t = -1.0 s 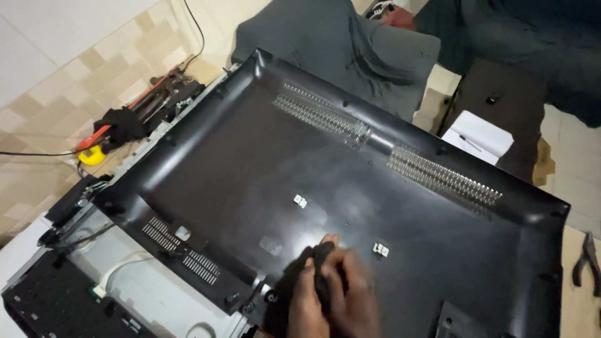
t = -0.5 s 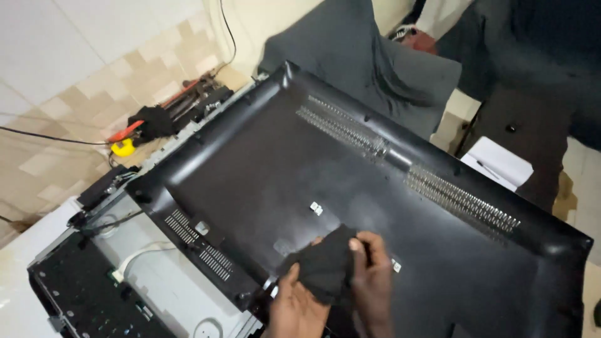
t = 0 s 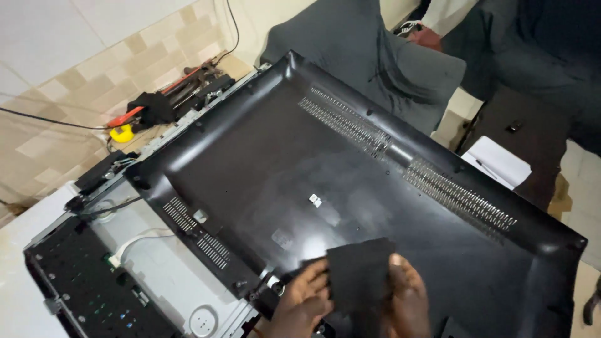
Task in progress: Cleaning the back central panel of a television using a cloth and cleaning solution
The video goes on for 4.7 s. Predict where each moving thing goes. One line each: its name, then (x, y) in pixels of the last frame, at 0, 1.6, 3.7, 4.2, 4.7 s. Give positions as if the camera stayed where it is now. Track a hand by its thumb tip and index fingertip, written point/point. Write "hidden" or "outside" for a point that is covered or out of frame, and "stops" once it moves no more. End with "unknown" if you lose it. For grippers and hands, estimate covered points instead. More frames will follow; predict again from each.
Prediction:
dark cleaning cloth: (360, 275) (281, 231) (227, 179) (198, 142) (194, 167)
black television back panel: (352, 207) hidden hidden hidden (358, 195)
right hand: (399, 260)/(386, 260) (266, 264)/(259, 234) (218, 205)/(200, 191) (187, 172)/(175, 139) (188, 189)/(177, 171)

